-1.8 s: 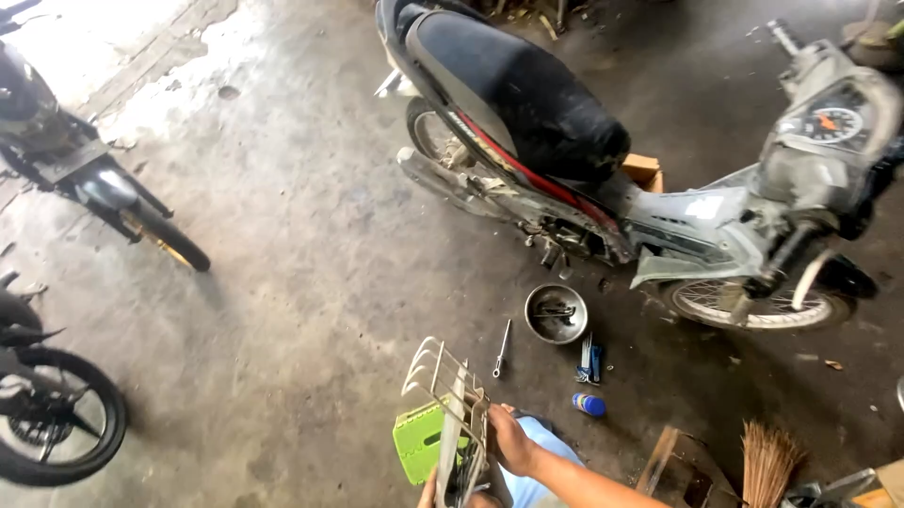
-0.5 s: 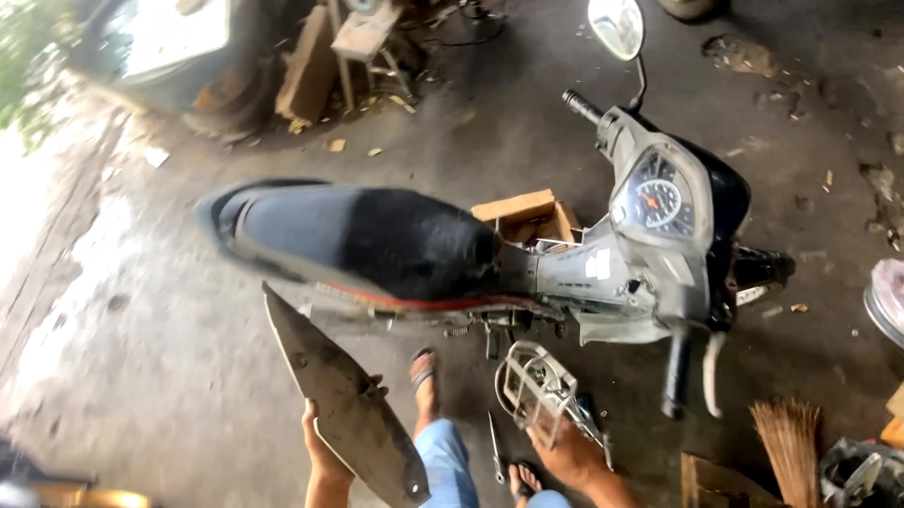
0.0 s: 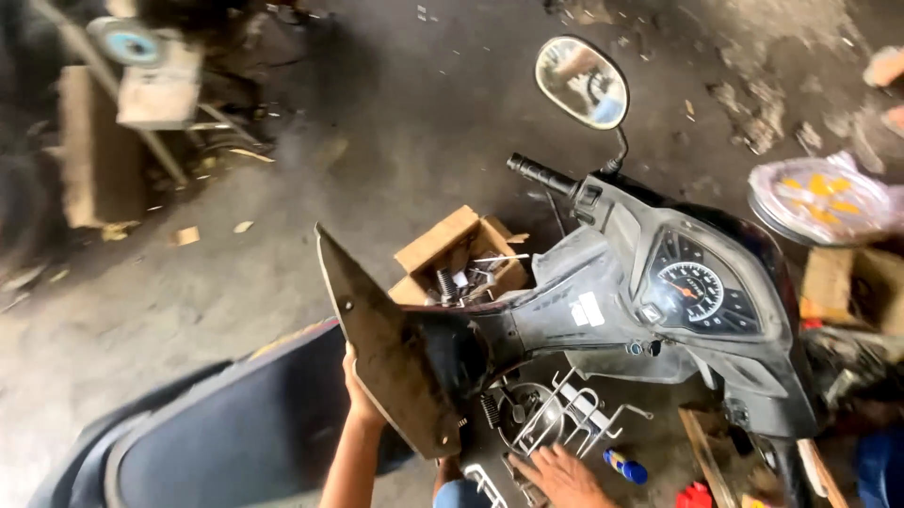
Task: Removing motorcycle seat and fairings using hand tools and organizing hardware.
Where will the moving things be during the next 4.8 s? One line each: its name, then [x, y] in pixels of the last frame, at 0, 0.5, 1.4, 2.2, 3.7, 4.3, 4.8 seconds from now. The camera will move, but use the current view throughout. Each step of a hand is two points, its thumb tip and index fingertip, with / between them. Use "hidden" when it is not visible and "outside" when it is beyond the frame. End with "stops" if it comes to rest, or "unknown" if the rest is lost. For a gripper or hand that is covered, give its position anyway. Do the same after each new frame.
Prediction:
grey plastic fairing panel: [388, 353] [421, 271] [438, 240] [446, 240] [447, 251] stops
metal wire luggage rack: [551, 430] [520, 388] [523, 346] [533, 330] [520, 307] [512, 312] [512, 318]
left hand: [354, 338]/[387, 320] [382, 232]/[412, 221] [393, 207]/[437, 198] [402, 209]/[450, 202] [420, 221]/[435, 217] [466, 227]/[472, 229] [463, 234]/[467, 240]
right hand: outside/[518, 451] [496, 440]/[484, 405] [521, 374]/[490, 357] [522, 359]/[506, 341] [452, 287]/[450, 282] [536, 335]/[539, 336] [537, 344]/[535, 346]

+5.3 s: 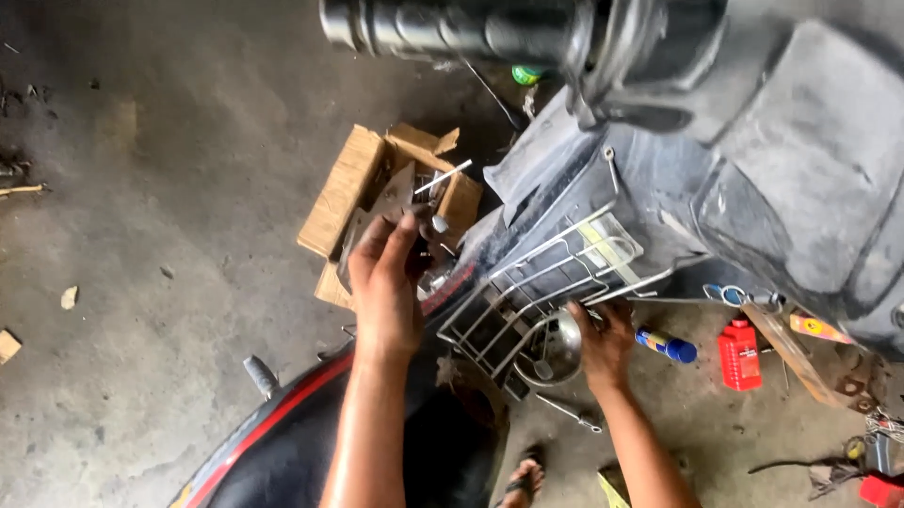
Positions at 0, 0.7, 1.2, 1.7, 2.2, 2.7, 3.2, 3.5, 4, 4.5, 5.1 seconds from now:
metal wire luggage rack: [534, 294] [549, 163] stops
round steel bowl: [547, 349] [547, 349] [566, 364] [637, 434] [617, 458] [514, 345] [473, 370] [459, 369] [464, 347] [466, 349] [453, 351]
small metal bolts: hidden hidden hidden hidden hidden hidden hidden hidden [492, 356] [507, 350] [528, 342]
left hand: [407, 221]/[424, 217] [543, 291]/[547, 284] [522, 305]/[528, 306] [475, 271]/[469, 255] [511, 375]/[512, 307] [399, 321]/[430, 259] [378, 330]/[413, 256] [380, 325]/[410, 265] [375, 314]/[408, 249] [375, 317]/[407, 243] [367, 317]/[398, 235]
right hand: [574, 307]/[582, 301] [588, 392]/[589, 383] [576, 381]/[577, 379] [660, 426]/[664, 415] [669, 438]/[670, 421] [622, 346]/[674, 313] [451, 353]/[431, 326] [446, 377]/[445, 341] [497, 373]/[503, 340] [468, 347]/[465, 329] [555, 347]/[538, 321]

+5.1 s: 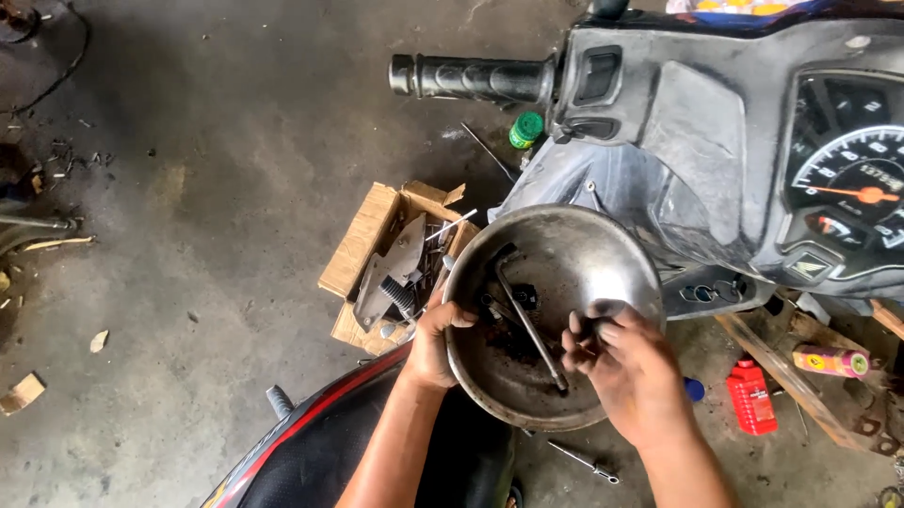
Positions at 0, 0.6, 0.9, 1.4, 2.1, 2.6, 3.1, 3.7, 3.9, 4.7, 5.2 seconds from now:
round steel bowl: [552, 317] [555, 317] [560, 325] [564, 331] [562, 331] [559, 330] [563, 329] [559, 326] [558, 329] [562, 335] [567, 337]
L-shaped socket wrench: [525, 317] [525, 317] [525, 317] [569, 298] [559, 308] stops
small flat wrench: [501, 319] [501, 319] [501, 319] [530, 331] [520, 329] [531, 311] stops
left hand: [466, 315]/[482, 260] [468, 315]/[487, 256] [471, 317]/[495, 263] [466, 318]/[500, 271] [467, 317]/[496, 268] [465, 313]/[494, 269] [467, 313]/[494, 263] [467, 311]/[492, 259] [466, 314]/[493, 264] [467, 316]/[498, 266] [465, 316]/[502, 273]
right hand: [610, 334]/[595, 318] [610, 329]/[593, 326] [543, 340]/[575, 334] [573, 323]/[602, 307] [555, 356]/[566, 343] [566, 341]/[587, 343] [560, 346]/[545, 328] [608, 338]/[599, 351] [609, 344]/[600, 357] [597, 353]/[591, 341] [601, 352]/[590, 337]

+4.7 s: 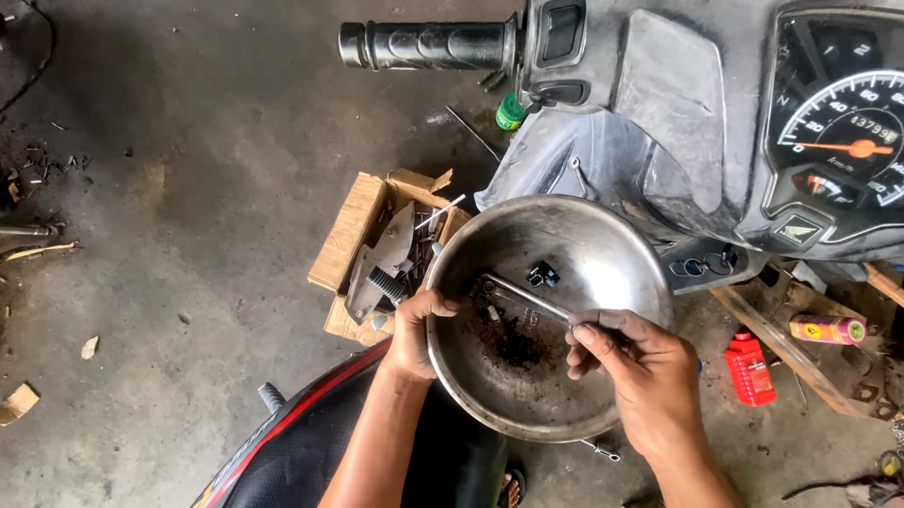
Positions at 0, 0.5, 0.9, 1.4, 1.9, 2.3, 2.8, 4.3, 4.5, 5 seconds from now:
small metal bolts: [576, 327] [577, 329] [586, 328] [589, 337] [581, 361] [577, 361] [570, 362] [559, 365] [559, 364] [565, 356]
right hand: [585, 333]/[578, 322] [588, 332]/[577, 318] [599, 336]/[588, 318] [605, 345]/[592, 325] [613, 338]/[569, 323] [594, 359]/[565, 324] [587, 368]/[551, 325] [565, 381]/[546, 323] [560, 374]/[546, 329] [577, 356]/[556, 330]

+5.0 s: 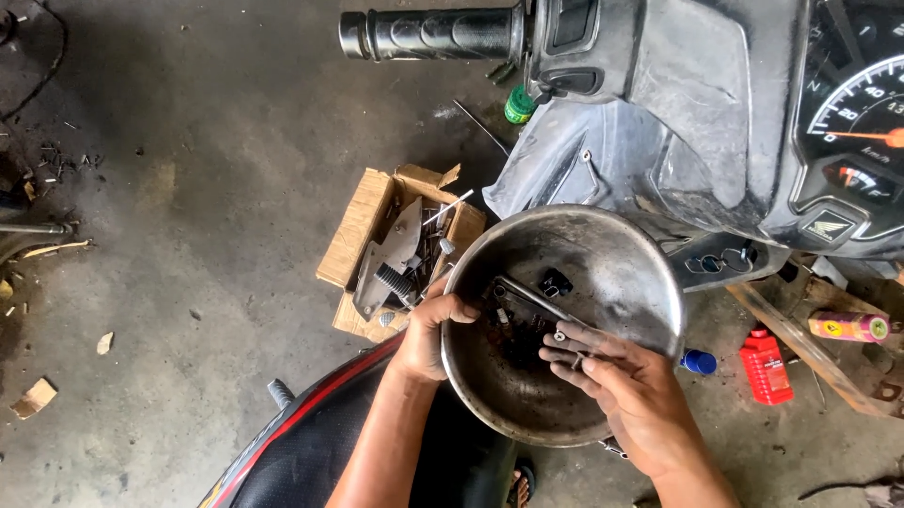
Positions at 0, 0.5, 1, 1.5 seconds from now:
right hand: [589, 360]/[567, 334] [600, 363]/[590, 335] [620, 360]/[595, 350] [553, 360]/[546, 339]

